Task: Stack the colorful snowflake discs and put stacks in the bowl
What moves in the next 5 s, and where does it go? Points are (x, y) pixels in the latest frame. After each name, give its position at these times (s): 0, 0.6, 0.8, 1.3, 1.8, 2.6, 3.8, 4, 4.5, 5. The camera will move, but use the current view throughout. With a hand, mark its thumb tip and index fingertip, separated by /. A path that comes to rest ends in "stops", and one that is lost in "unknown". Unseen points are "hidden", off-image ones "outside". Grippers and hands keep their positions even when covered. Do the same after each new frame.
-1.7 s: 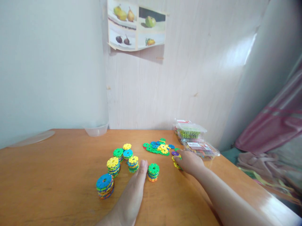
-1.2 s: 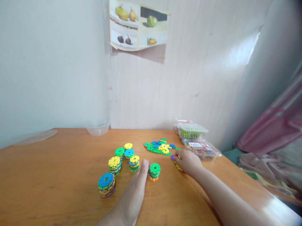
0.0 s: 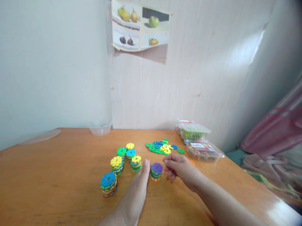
purple snowflake disc: (157, 167) (157, 167) (157, 167) (152, 162) (146, 153) (143, 150) stops
stack of multicolored snowflake discs: (156, 174) (156, 174) (156, 174) (152, 167) (145, 159) (142, 155) stops
pile of loose snowflake discs: (161, 148) (161, 148) (161, 148) (161, 148) (161, 148) (154, 147) (170, 161) stops
left hand: (147, 165)/(153, 161) (141, 163)/(147, 157) (119, 160)/(132, 150) (93, 157)/(115, 145) (85, 155)/(110, 145) (100, 152)/(117, 147) (132, 156)/(139, 156) (135, 159)/(141, 159) (144, 164)/(149, 165) (158, 179)/(159, 176)
right hand: (164, 163)/(164, 164) (159, 183)/(165, 177) (158, 182)/(165, 177) (154, 174)/(159, 172) (147, 164)/(151, 162) (155, 145)/(155, 145) (165, 143)/(164, 141) (163, 142)/(163, 140) (169, 148)/(166, 146) (170, 160)/(169, 156)

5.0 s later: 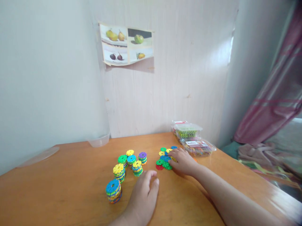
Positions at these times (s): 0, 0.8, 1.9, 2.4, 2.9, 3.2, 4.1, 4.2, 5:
pile of loose snowflake discs: (167, 159) (171, 154) (170, 153) (165, 152) stops
green snowflake disc: hidden (158, 162) (158, 162) (158, 166) (160, 171) (162, 178) (161, 180) (161, 180) hidden
green snowflake disc: hidden hidden hidden hidden hidden hidden (168, 167) (168, 166) (163, 177)
left hand: (159, 178)/(159, 176) (158, 189)/(161, 190) (153, 190)/(158, 186) (155, 189)/(159, 186) (151, 190)/(158, 186) (151, 192)/(157, 186) stops
right hand: (169, 161)/(168, 157) (163, 179)/(161, 173) (160, 169)/(158, 165) (160, 169)/(161, 170) (163, 166)/(165, 172) (165, 174)/(167, 178) (173, 165)/(169, 164) (172, 168)/(168, 165) (165, 173)/(165, 176)

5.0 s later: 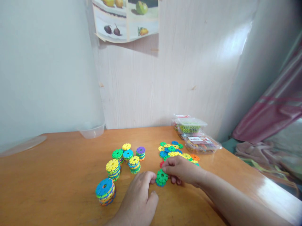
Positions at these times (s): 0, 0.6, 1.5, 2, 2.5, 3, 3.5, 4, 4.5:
green snowflake disc: hidden hidden (171, 159) (162, 176) (161, 178) (161, 178) (161, 178) hidden hidden
green snowflake disc: hidden hidden hidden hidden hidden (172, 161) (165, 169) (161, 178) (161, 178)
right hand: (165, 171)/(165, 174) (168, 164)/(167, 167) (170, 159)/(170, 160) (163, 170)/(165, 174) (169, 166)/(169, 169) (176, 167)/(173, 160) (167, 164)/(168, 166) (168, 165)/(167, 166) (168, 172)/(167, 168)

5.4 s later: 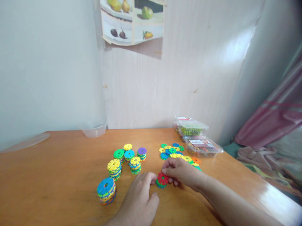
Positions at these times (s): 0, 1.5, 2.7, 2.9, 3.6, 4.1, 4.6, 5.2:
yellow snowflake disc: hidden (178, 159) (162, 178) (162, 178) (162, 178) hidden hidden hidden
yellow snowflake disc: hidden hidden (173, 158) (174, 158) (166, 166) (162, 177) stops
yellow snowflake disc: hidden hidden hidden hidden hidden (172, 157) (172, 157) (177, 161)
right hand: (164, 172)/(164, 174) (178, 163)/(179, 161) (177, 157)/(175, 157) (176, 162)/(175, 157) (169, 163)/(170, 165) (167, 173)/(166, 175) (177, 158)/(176, 159) (175, 155)/(178, 160)

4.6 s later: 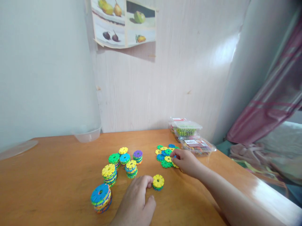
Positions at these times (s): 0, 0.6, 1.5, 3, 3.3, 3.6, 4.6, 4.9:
yellow snowflake disc: (168, 159) (173, 162) (158, 180) stops
green snowflake disc: hidden hidden hidden hidden hidden hidden (190, 168) (182, 169)
left hand: (148, 197)/(154, 188) (148, 197)/(154, 188) (149, 198)/(154, 187) (148, 198)/(154, 185) (148, 196)/(152, 178) (148, 196)/(151, 174) stops
right hand: (173, 160)/(172, 160) (171, 156)/(174, 161) (163, 176)/(162, 176) (163, 185)/(160, 173) (170, 185)/(167, 179) (169, 186)/(169, 187) (192, 174)/(193, 169) (183, 167)/(185, 166)

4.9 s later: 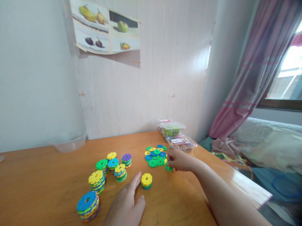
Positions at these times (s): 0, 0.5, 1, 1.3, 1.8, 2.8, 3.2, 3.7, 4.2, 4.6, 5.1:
green snowflake disc: (169, 167) (149, 173) (147, 178) (147, 178) (147, 178) hidden hidden hidden hidden hidden hidden
yellow snowflake disc: hidden hidden hidden (168, 164) (168, 163) (147, 178) stops
orange snowflake disc: (177, 158) (177, 158) (177, 158) (177, 158) (177, 158) (177, 158) (177, 158) (177, 158) (177, 158) (167, 162) (167, 162)
right hand: (170, 165)/(171, 164) (150, 168)/(155, 170) (152, 168)/(155, 170) (165, 158)/(165, 160) (170, 163)/(170, 163) (153, 171)/(157, 178) (160, 163)/(162, 168) (177, 161)/(178, 164) (171, 159)/(171, 160) (167, 163)/(170, 161) (168, 162)/(169, 163)

